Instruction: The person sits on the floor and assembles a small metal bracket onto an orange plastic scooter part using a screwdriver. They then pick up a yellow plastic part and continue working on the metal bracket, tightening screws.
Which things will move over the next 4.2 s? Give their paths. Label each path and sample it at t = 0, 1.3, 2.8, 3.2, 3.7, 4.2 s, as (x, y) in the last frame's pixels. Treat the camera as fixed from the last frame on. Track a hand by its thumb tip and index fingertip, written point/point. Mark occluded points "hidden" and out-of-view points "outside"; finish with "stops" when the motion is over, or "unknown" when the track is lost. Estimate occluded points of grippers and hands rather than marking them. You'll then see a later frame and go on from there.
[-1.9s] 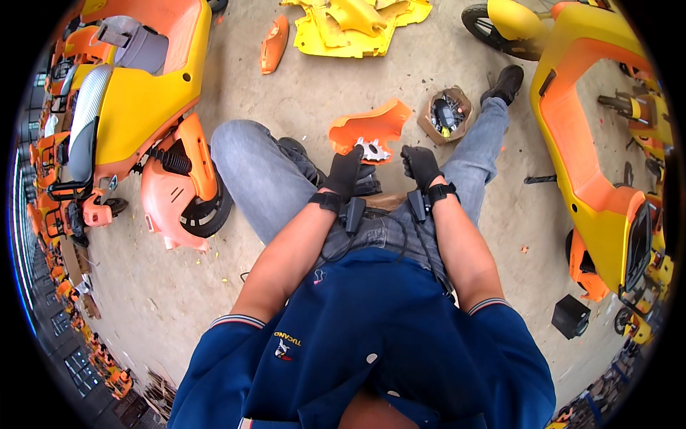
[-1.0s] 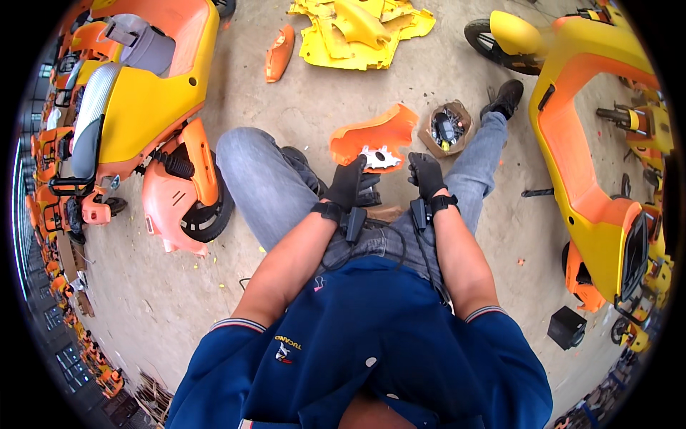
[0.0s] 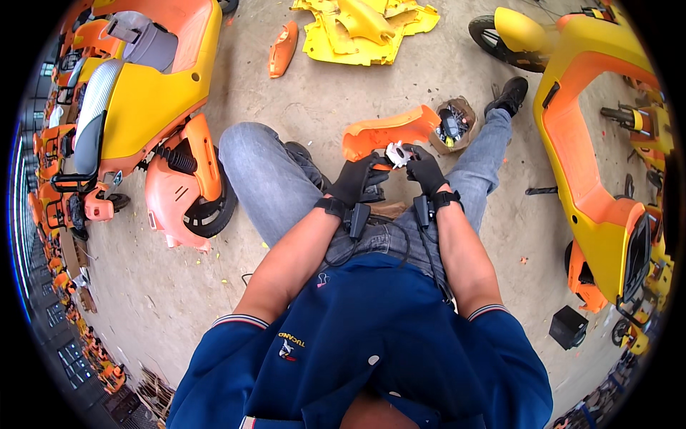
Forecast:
orange plastic scooter panel: (388, 132) (347, 48) (336, 27) stops
black oval part with metal bracket: (398, 154) (413, 144) (376, 117) (373, 110) (385, 112) (380, 117)
left hand: (373, 155)/(383, 156) (337, 60)/(350, 63) (367, 100)/(381, 96) (356, 91)/(378, 90) (371, 92)/(393, 98) (363, 100)/(385, 106)
right hand: (406, 161)/(402, 149) (416, 150)/(417, 157) (395, 142)/(388, 142) (435, 137)/(436, 136) (442, 132)/(444, 122) (451, 121)/(468, 124)

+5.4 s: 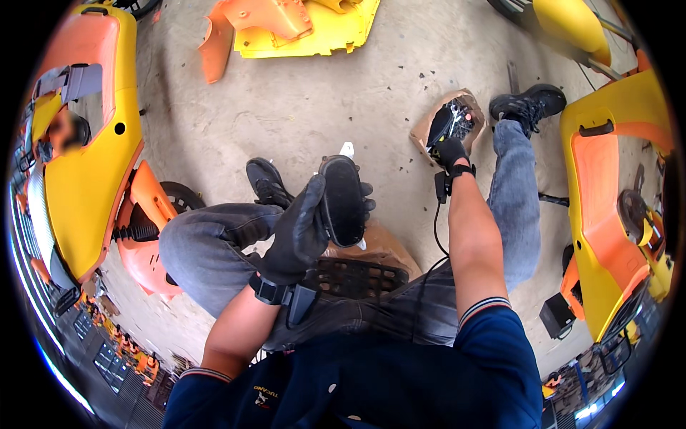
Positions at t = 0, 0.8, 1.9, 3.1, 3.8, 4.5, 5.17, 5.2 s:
orange plastic scooter panel: (272, 15) (272, 15) (272, 15) (272, 15) (252, 9) (457, 82) (416, 132) (416, 133)
black oval part with metal bracket: hidden (331, 200) (314, 191) (290, 201) (274, 202) (298, 204) (317, 200) (319, 198)
brown paper bag of hardware: (449, 125) (411, 138) (348, 115) (343, 122) stops
yellow and black screwdriver: (441, 149) (441, 149) (330, 135) (344, 56) (300, 14) (466, 132) (415, 177) (414, 179)
right hand: (438, 148)/(438, 148) (387, 153)/(386, 148) (321, 137)/(326, 135) (339, 68)/(344, 69) (302, 27)/(313, 24) (449, 130)/(450, 125) (398, 176)/(402, 173) (398, 177)/(402, 173)

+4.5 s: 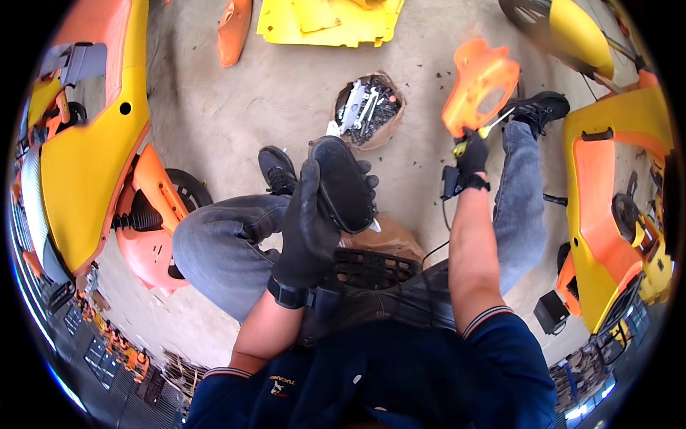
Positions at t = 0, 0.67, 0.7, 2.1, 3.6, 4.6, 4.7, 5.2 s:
orange plastic scooter panel: (480, 86) (433, 129) (433, 130) (445, 122) (307, 6) stops
black oval part with metal bracket: (343, 183) (357, 182) (359, 181) (357, 179) (323, 177) (342, 186) (346, 191) (361, 191)
yellow and black screwdriver: (480, 133) (428, 172) (427, 174) (452, 160) (396, 10) (431, 72) (450, 95) (423, 152)
curved yellow plastic panel: outside outside outside outside outside (377, 28) (399, 40) (443, 105)
left hand: (307, 167)/(347, 154) (325, 160)/(356, 149) (326, 160)/(356, 150) (329, 159)/(363, 153) (300, 175)/(327, 160) (326, 177)/(346, 157) (316, 175)/(350, 160) (332, 166)/(369, 161)
right hand: (465, 130)/(466, 126) (411, 171)/(414, 168) (411, 171)/(414, 168) (439, 154)/(440, 154) outside (421, 68)/(426, 67) (442, 92)/(447, 91) (423, 155)/(425, 154)

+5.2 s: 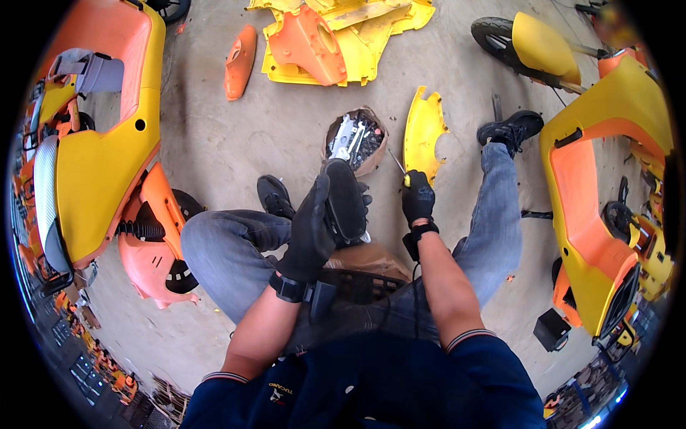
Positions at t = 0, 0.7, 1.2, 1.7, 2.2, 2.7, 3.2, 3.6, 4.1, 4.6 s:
yellow and black screwdriver: (406, 178) (463, 181) (418, 162) (445, 169) (445, 144) (433, 195) (422, 184) (412, 195) (408, 193) (435, 180)
curved yellow plastic panel: (423, 134) (429, 134) (429, 135) (426, 159) (419, 142) (425, 156) (425, 161) stops
left hand: (320, 178)/(352, 177) (319, 173)/(352, 172) (324, 174)/(351, 173) (327, 177)/(352, 175) (329, 174)/(355, 174) (337, 171)/(358, 170) (333, 174)/(355, 173) stops
right hand: (407, 181)/(408, 180) (455, 179)/(458, 178) (423, 144)/(420, 147) (434, 169)/(433, 168) (433, 148)/(433, 139) (422, 193)/(421, 195) (413, 181)/(412, 185) (402, 196)/(409, 196) (402, 194)/(408, 196) (424, 174)/(423, 173)

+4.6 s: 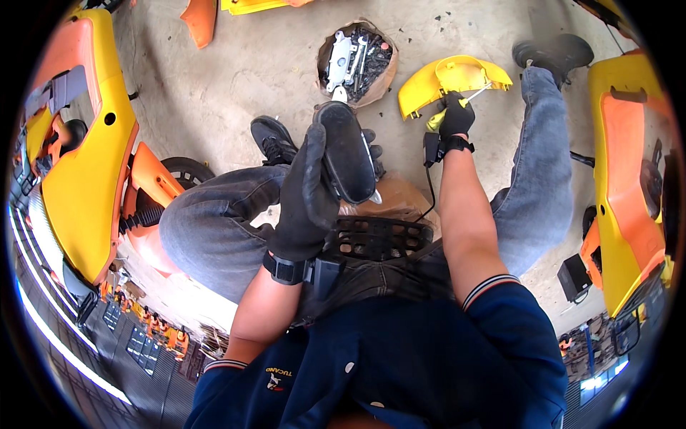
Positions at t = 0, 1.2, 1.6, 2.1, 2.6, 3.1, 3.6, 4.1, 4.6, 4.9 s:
black oval part with metal bracket: (347, 152) (347, 149) (342, 154) (340, 157) (338, 157) (338, 156) (338, 157) (347, 168) (343, 176) (336, 162)
yellow and black screwdriver: (462, 103) (414, 102) (439, 105) (441, 123) (455, 118) (461, 110) (474, 106) (475, 112) (477, 82) (464, 97)
curved yellow plastic panel: (452, 79) (450, 74) (450, 62) (444, 82) (436, 85) (436, 75) (437, 77) (437, 77) (437, 69) (439, 76)
left hand: (311, 133)/(347, 120) (313, 131)/(348, 120) (307, 132)/(345, 120) (302, 134)/(349, 123) (299, 132)/(347, 121) (299, 134)/(347, 122) (299, 133)/(348, 122) (308, 150)/(356, 125) (311, 161)/(350, 141) (306, 144)/(345, 132)
right hand: (448, 96)/(447, 94) (413, 87)/(411, 89) (429, 93)/(431, 93) (430, 115)/(432, 118) (439, 121)/(443, 118) (451, 113)/(457, 114) (460, 101)/(474, 107) (463, 106)/(468, 105) (461, 83)/(472, 88) (453, 101)/(457, 103)

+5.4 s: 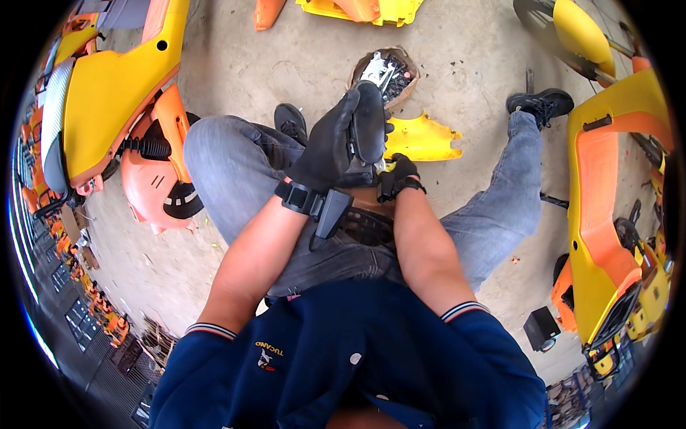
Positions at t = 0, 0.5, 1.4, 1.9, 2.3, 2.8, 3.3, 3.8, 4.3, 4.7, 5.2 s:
black oval part with metal bracket: (369, 122) (378, 127) (357, 138) (362, 135) (364, 147) (362, 148) (364, 152) (358, 142) (356, 144) (359, 147) (365, 153)
yellow and black screwdriver: (386, 163) (417, 177) (476, 126) (481, 145) (470, 158) (455, 159) (454, 157) (441, 171) (438, 167) (437, 162) (441, 155)
curved yellow plastic panel: (420, 139) (414, 166) stops
left hand: (349, 95)/(381, 105) (361, 105)/(392, 90) (338, 113)/(369, 112) (337, 104)/(379, 109) (350, 117)/(385, 122) (344, 117)/(378, 122) (353, 126)/(381, 120) (357, 161)/(369, 115) (354, 170)/(368, 121) (362, 163)/(375, 125) (365, 164)/(380, 134)
right hand: (392, 155)/(385, 158) (421, 159)/(418, 163) (517, 149)/(514, 132) (520, 164)/(517, 150) (507, 178)/(505, 169) (493, 176)/(492, 163) (493, 172)/(484, 164) (485, 184)/(463, 199) (466, 191)/(460, 179) (476, 172)/(462, 171) (478, 166)/(471, 165)

